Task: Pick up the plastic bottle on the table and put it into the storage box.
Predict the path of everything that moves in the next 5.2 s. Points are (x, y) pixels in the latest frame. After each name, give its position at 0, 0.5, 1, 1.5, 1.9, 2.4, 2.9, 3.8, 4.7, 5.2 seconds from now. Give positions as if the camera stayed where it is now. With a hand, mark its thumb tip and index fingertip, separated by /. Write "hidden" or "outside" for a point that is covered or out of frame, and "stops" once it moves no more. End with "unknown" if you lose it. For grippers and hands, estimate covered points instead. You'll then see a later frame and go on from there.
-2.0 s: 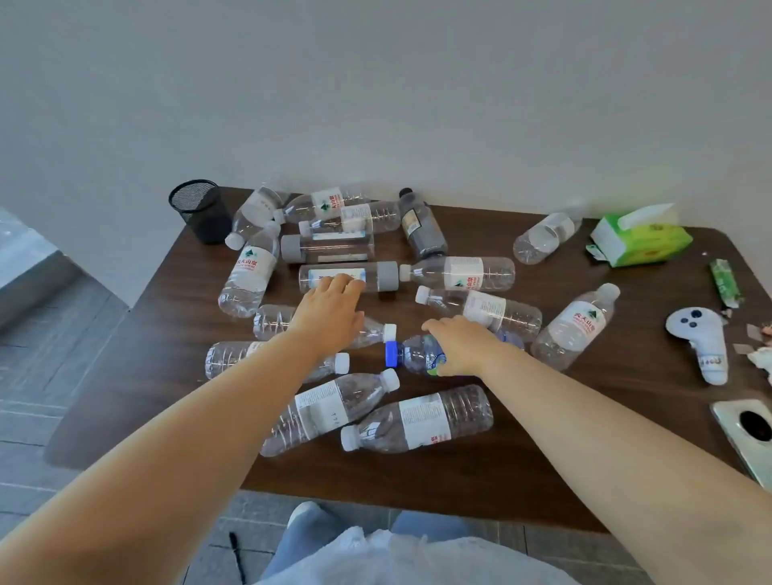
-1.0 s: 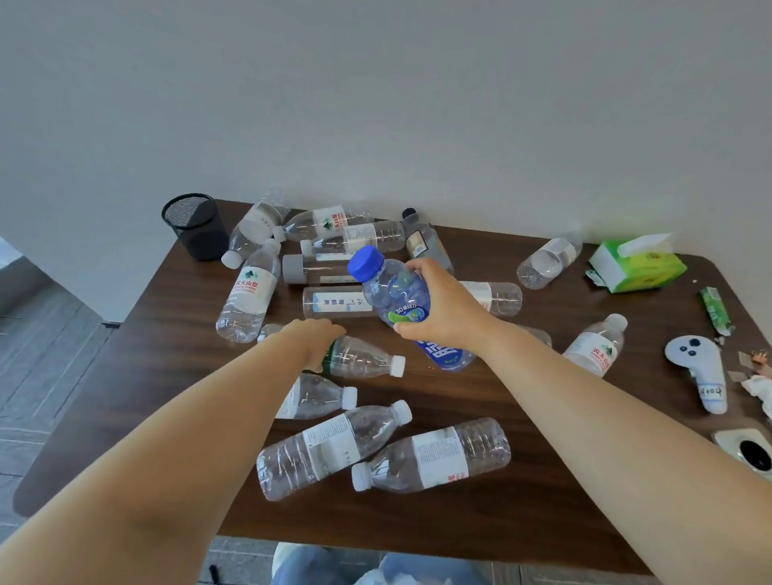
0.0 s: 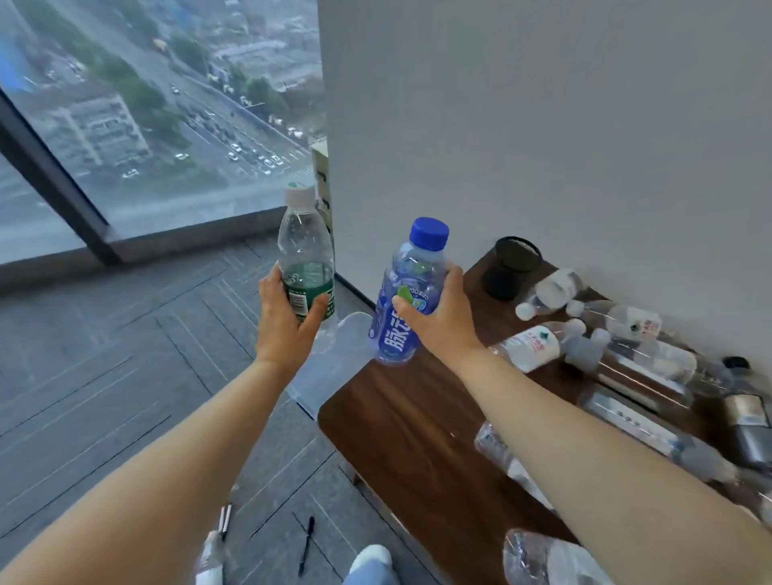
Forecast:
blue-capped bottle with blue label: (407, 293) (348, 371) stops
clear bottle with green label: (306, 268) (302, 287) (351, 402) stops
clear bottle with white label: (513, 461) (513, 461) (513, 461) (513, 461) (513, 461) (556, 473) (557, 506) (285, 328) (287, 348) (275, 441)
clear bottle with white label: (561, 564) (561, 564) (561, 564) (561, 564) (561, 564) (561, 564) (561, 564) (411, 274) (331, 395) (331, 395)
left hand: (325, 296)/(288, 261) (296, 302)/(269, 273) (316, 302)/(291, 275) (337, 316)/(340, 320) (432, 358)/(434, 360) (507, 500)/(551, 453) (510, 506)/(508, 452) (303, 307)/(263, 269) (309, 350)/(294, 318) (296, 324)/(301, 324)
right hand: (395, 301)/(428, 269) (372, 277)/(403, 259) (372, 294)/(367, 292) (388, 313)/(381, 313) (480, 368)/(473, 365) (652, 583)/(637, 577) outside (375, 303)/(402, 286) (339, 294)/(355, 281) (335, 307)/(341, 295)

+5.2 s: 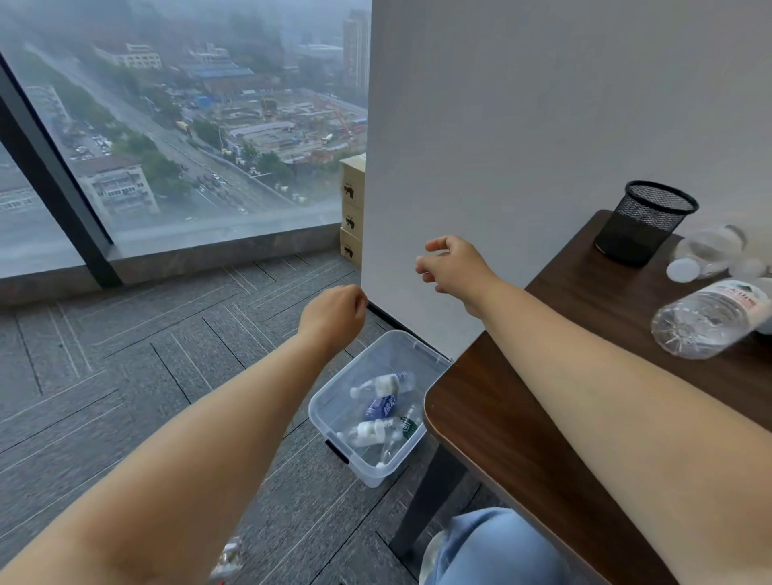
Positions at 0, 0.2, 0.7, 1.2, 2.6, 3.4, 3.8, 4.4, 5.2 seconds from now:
clear bottle with red and white label: outside outside outside outside hidden (552, 174) (359, 235) (390, 327) hidden
clear bottle with red and white label: hidden hidden hidden hidden hidden (601, 244) (434, 291) (424, 381) hidden
left hand: (358, 293)/(361, 299) (387, 275)/(391, 283) (651, 293)/(641, 299) outside outside (563, 230)/(503, 172) (366, 287)/(327, 239) (385, 320)/(345, 283) (488, 244)/(492, 247)
right hand: (420, 259)/(424, 249) (453, 260)/(454, 250) (737, 313)/(737, 304) outside unknown

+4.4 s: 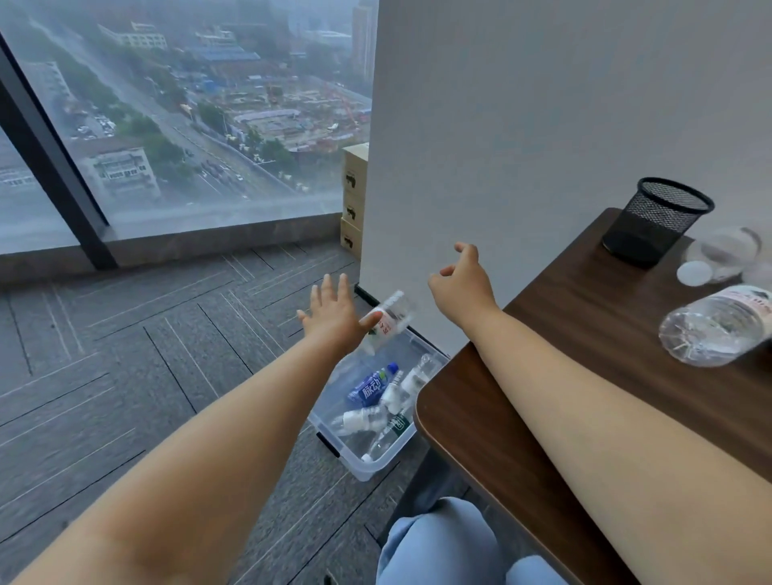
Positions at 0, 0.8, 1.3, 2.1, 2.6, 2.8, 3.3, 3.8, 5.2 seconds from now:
clear bottle with red and white label: (721, 323) (721, 323) (721, 323) outside (657, 146) (470, 141) (311, 209) (360, 297) hidden
cylindrical bottle with grey cap: outside outside outside outside (720, 268) (542, 233) (391, 285) (363, 356) hidden
left hand: (380, 313)/(340, 273) (491, 237)/(495, 240) outside/(759, 260) outside (641, 231)/(592, 159) (471, 211)/(417, 155) (313, 256)/(273, 217) (365, 319)/(338, 288) (641, 276)/(640, 280)
right hand: (439, 273)/(458, 242) (568, 259)/(565, 240) outside outside (708, 307)/(752, 254) (531, 268)/(561, 216) (396, 307)/(407, 252) (409, 286)/(418, 256) (730, 311)/(706, 305)

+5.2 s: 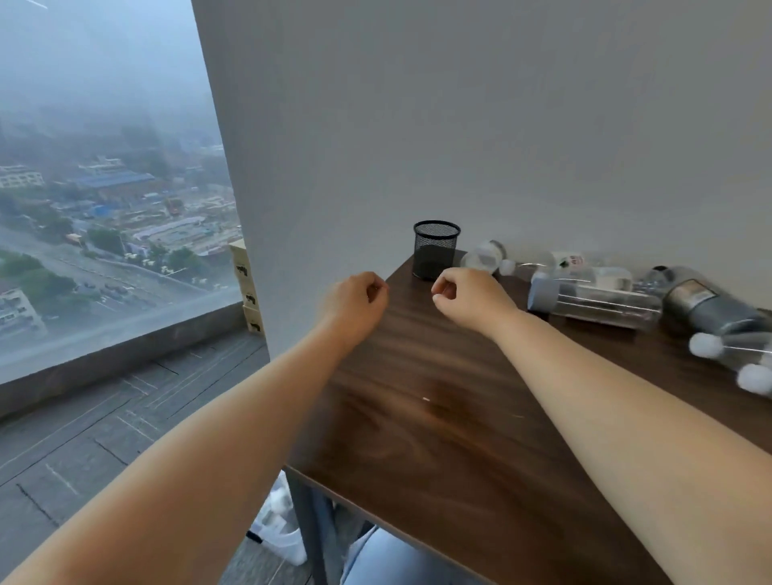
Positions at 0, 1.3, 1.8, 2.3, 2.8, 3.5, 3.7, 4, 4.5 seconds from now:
cylindrical bottle with grey cap: (595, 300) (606, 299) (591, 236) (255, 220) (118, 302) (239, 444) stops
clear bottle with white label: (757, 380) outside (716, 333) (347, 288) (245, 372) (275, 448) (284, 470) stops
left hand: (380, 288)/(387, 290) (630, 322)/(625, 273) (602, 260)/(586, 205) (284, 239)/(235, 211) (151, 318)/(104, 301) (224, 382)/(194, 348) (212, 374)/(195, 351) (204, 369)/(209, 372) (228, 315)/(237, 318)
right hand: (438, 295)/(430, 295) outside (707, 363)/(709, 295) (362, 310)/(362, 261) (266, 342)/(245, 293) (257, 336)/(256, 304) (254, 336)/(252, 305) (253, 332)/(250, 316) (291, 302)/(288, 298)

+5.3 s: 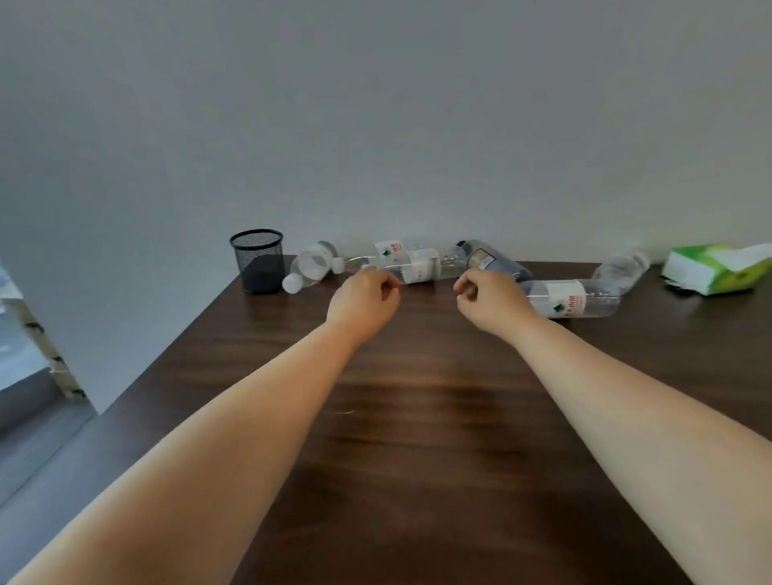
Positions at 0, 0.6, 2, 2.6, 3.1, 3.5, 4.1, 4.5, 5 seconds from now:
clear bottle with red and white label: (561, 298) (538, 297) (271, 164) outside outside outside hidden hidden hidden
dark bottle with black cap: (492, 262) (492, 262) (387, 194) (83, 352) outside stops
left hand: (392, 287)/(396, 284) (504, 319)/(500, 293) (268, 235)/(228, 211) outside outside outside outside (129, 307)/(138, 314) (333, 287)/(332, 276)
right hand: (462, 293)/(453, 292) (625, 296)/(609, 289) (352, 211)/(395, 168) outside (1, 425)/(24, 369) outside (23, 380)/(28, 377) (190, 299)/(184, 302) (396, 289)/(387, 290)

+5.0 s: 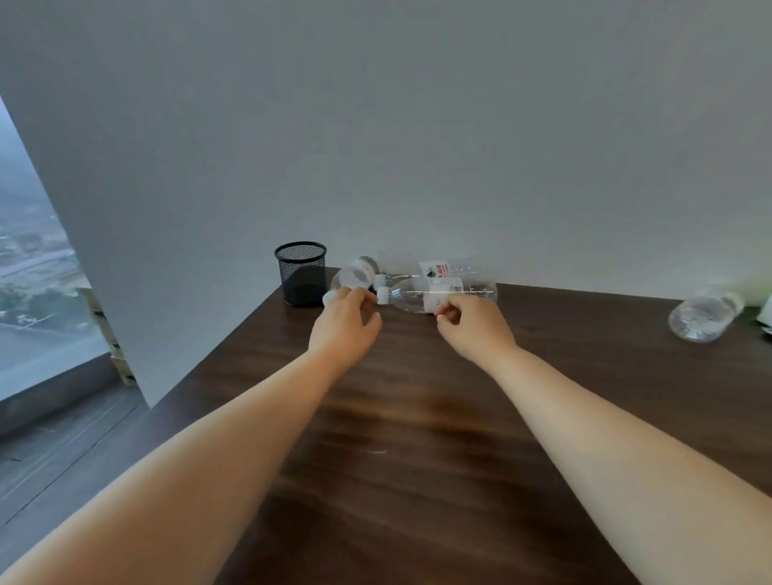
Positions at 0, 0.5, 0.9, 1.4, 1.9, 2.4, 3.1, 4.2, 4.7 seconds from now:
clear bottle with grey and white label: (439, 293) (434, 299) (389, 241) (357, 224) (337, 213) (75, 214) outside outside hidden
clear bottle with red and white label: (434, 273) (434, 273) (434, 273) (427, 284) (426, 277) (219, 250) (73, 522) (73, 522) hidden
left hand: (376, 310)/(375, 297) (432, 319)/(424, 268) (404, 271)/(368, 241) (362, 260)/(328, 225) (346, 254)/(307, 217) (112, 265)/(43, 242) outside (25, 444)/(33, 445) (36, 354)/(52, 357)
right hand: (443, 317)/(433, 317) (513, 312)/(502, 309) (478, 293)/(470, 288) (422, 295)/(415, 254) (412, 288)/(423, 255) (186, 258)/(236, 223) (76, 427)/(114, 363) (79, 400)/(100, 364) (114, 345)/(118, 341)

